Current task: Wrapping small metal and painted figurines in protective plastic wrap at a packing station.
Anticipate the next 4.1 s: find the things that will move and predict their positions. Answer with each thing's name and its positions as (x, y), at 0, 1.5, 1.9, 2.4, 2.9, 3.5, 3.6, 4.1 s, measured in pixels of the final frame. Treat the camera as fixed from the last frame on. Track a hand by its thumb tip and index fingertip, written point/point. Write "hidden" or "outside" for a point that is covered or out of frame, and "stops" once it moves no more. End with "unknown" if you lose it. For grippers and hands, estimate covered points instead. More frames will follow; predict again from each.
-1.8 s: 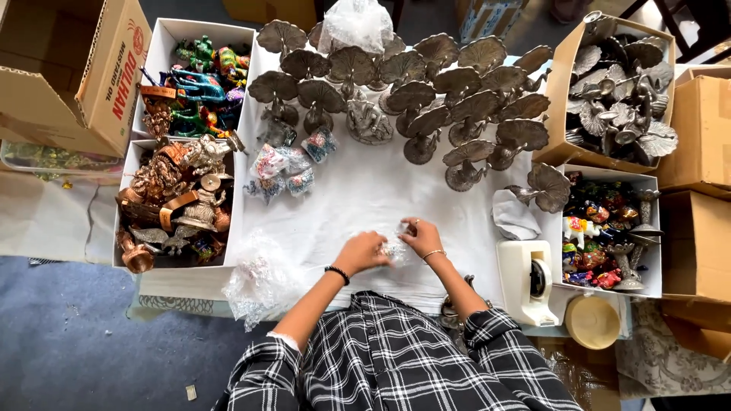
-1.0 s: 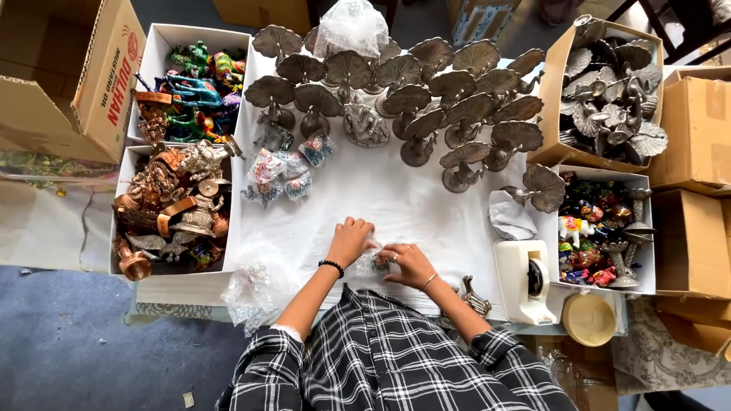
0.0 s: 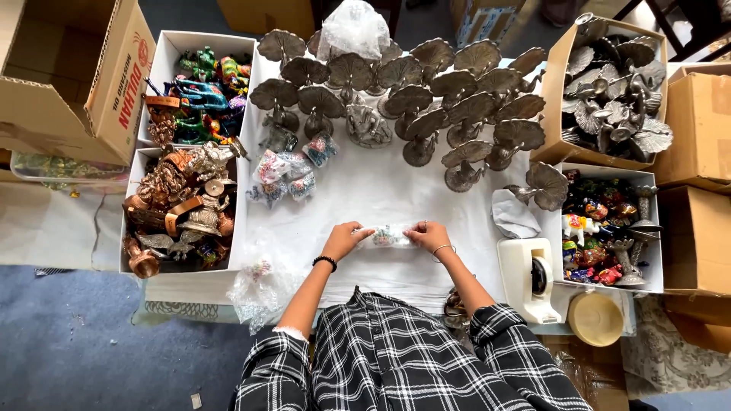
small painted figurine in bubble wrap: (386, 236) (396, 247) (398, 248) (394, 257) (392, 258) (389, 261) (387, 262) (381, 271)
left hand: (372, 232)/(361, 234) (385, 249)/(373, 248) (386, 250)/(388, 227) (387, 253)/(389, 246) (389, 243)/(385, 246) (382, 251)/(383, 247) (381, 252)/(383, 248) (378, 261)/(378, 255)
right hand: (404, 233)/(409, 236) (414, 249)/(422, 244) (417, 249)/(423, 239) (412, 250)/(409, 239) (408, 252)/(409, 247) (407, 251)/(404, 244) (408, 260)/(403, 244) (391, 278)/(388, 264)

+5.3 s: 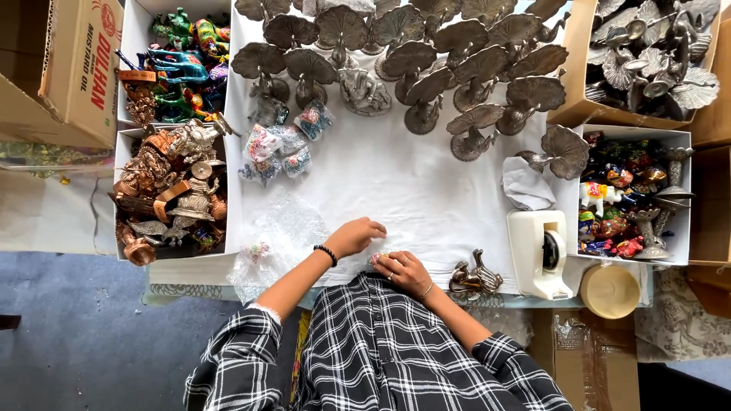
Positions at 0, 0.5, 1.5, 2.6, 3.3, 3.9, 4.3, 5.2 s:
small painted figurine in bubble wrap: (378, 258) (375, 259) (373, 248) (404, 185) (395, 194) (387, 194) (388, 190) (389, 183)
left hand: (371, 242)/(383, 238) (367, 249)/(382, 245) (363, 236)/(384, 225) (401, 195)/(404, 185) (393, 195)/(396, 192) (386, 197)/(395, 187) (388, 196)/(396, 182) (390, 193)/(388, 171)
right hand: (386, 271)/(373, 263) (386, 271)/(372, 264) (381, 255)/(373, 245) (522, 253)/(530, 245) (551, 281)/(542, 284) (563, 308)/(571, 306) (465, 243)/(464, 244) (396, 194)/(412, 198)

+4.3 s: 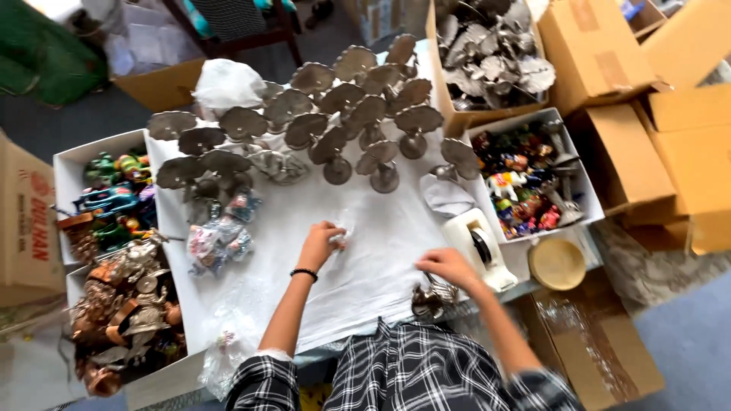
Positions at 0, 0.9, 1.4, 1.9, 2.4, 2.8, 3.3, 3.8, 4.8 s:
small painted figurine in bubble wrap: (339, 240) (338, 233) (347, 246) (364, 238) (353, 242) (351, 240) (363, 266) (363, 269) (354, 281)
left hand: (341, 245)/(344, 231) (339, 242)/(331, 224) (360, 255)/(343, 251) (378, 305)/(374, 299) (357, 270)/(367, 260) (359, 264)/(329, 235) (374, 286)/(369, 273) (374, 289)/(371, 276) (347, 277)/(357, 261)
right hand: (418, 265)/(421, 266) (349, 241)/(366, 240) (350, 246)/(354, 240) (360, 225)/(368, 230) (347, 237)/(355, 239) (354, 244)/(352, 235) (358, 250)/(347, 249) (358, 274)/(346, 261) (349, 308)/(333, 269)

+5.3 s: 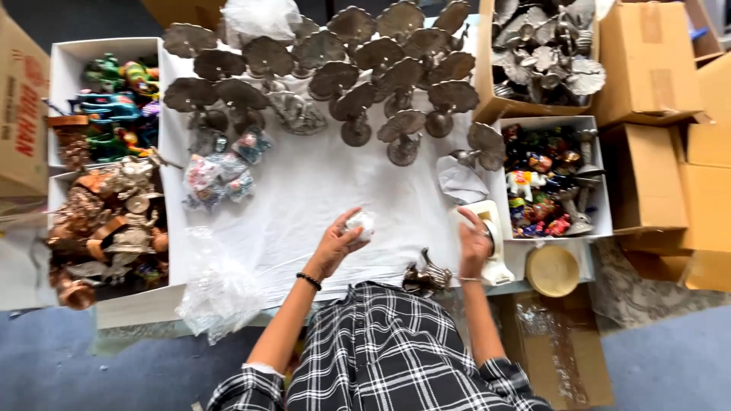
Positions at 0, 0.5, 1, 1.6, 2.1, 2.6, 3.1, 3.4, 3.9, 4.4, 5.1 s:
small painted figurine in bubble wrap: (360, 225) (367, 231) (377, 237) (377, 253) (385, 233) (386, 232) (387, 235) (390, 234) (395, 234) (378, 251) (385, 226)
left hand: (359, 229)/(359, 207) (367, 233)/(370, 210) (372, 232)/(376, 217) (371, 239)/(387, 240) (368, 246)/(362, 228) (371, 240)/(368, 223) (379, 244)/(374, 229) (375, 247)/(372, 239) (384, 245)/(380, 236) (373, 254)/(386, 239) (376, 237)/(375, 234)
right hand: (464, 227)/(461, 217) (458, 251)/(460, 239) (387, 233)/(387, 219) (388, 243)/(389, 239) (404, 234)/(413, 235) (404, 235)/(413, 235) (403, 239)/(414, 239) (408, 235)/(420, 236) (405, 237)/(416, 237) (393, 253)/(387, 249) (384, 232)/(393, 208)

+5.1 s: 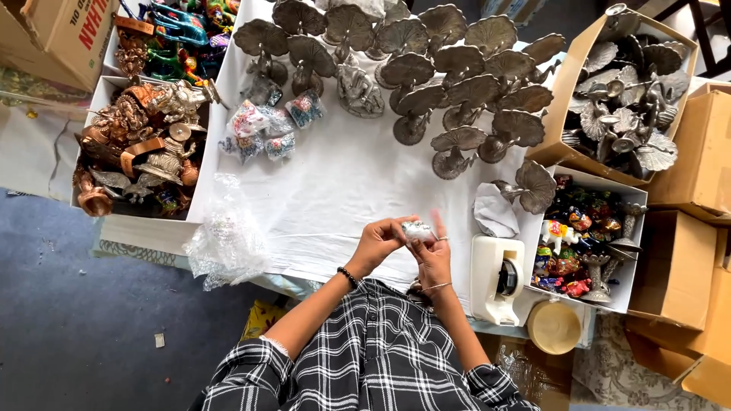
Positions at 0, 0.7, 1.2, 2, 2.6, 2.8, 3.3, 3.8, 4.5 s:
small painted figurine in bubble wrap: (418, 232) (425, 238) (422, 235) (422, 237) (424, 237) (413, 234) (395, 221) (388, 216) (413, 232)
left hand: (406, 240)/(406, 236) (424, 235)/(433, 227) (424, 234)/(430, 222) (423, 229)/(428, 233) (418, 235)/(426, 229) (409, 230)/(410, 216) (385, 214)/(389, 210) (381, 215)/(381, 201) (410, 239)/(415, 220)
right hand: (415, 238)/(431, 216) (418, 238)/(418, 231) (419, 237)/(421, 225) (413, 240)/(419, 230) (418, 245)/(424, 232) (462, 257)/(475, 243) (514, 315)/(506, 315) (513, 343)/(522, 346) (416, 232)/(413, 235)

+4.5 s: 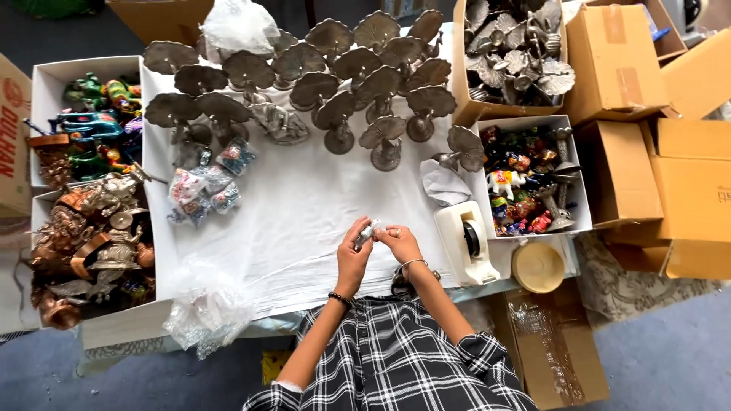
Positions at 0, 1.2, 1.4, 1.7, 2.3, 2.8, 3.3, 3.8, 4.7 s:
small painted figurine in bubble wrap: (370, 232) (384, 244) (377, 258) (318, 247) (191, 228) (201, 223) stops
left hand: (371, 239)/(369, 220) (363, 223)/(378, 227) (375, 264)/(379, 245) (322, 254)/(319, 237) (204, 232)/(197, 221) (311, 230)/(309, 213) (321, 267)/(305, 246) (321, 263)/(310, 244) (198, 230)/(175, 220)
right hand: (377, 230)/(376, 235) (385, 246)/(391, 254) (378, 260)/(385, 265) (353, 260)/(349, 259) (356, 279)/(355, 273) (354, 268)/(356, 250) (358, 233)/(376, 208) (358, 233)/(375, 208) (447, 190)/(445, 191)

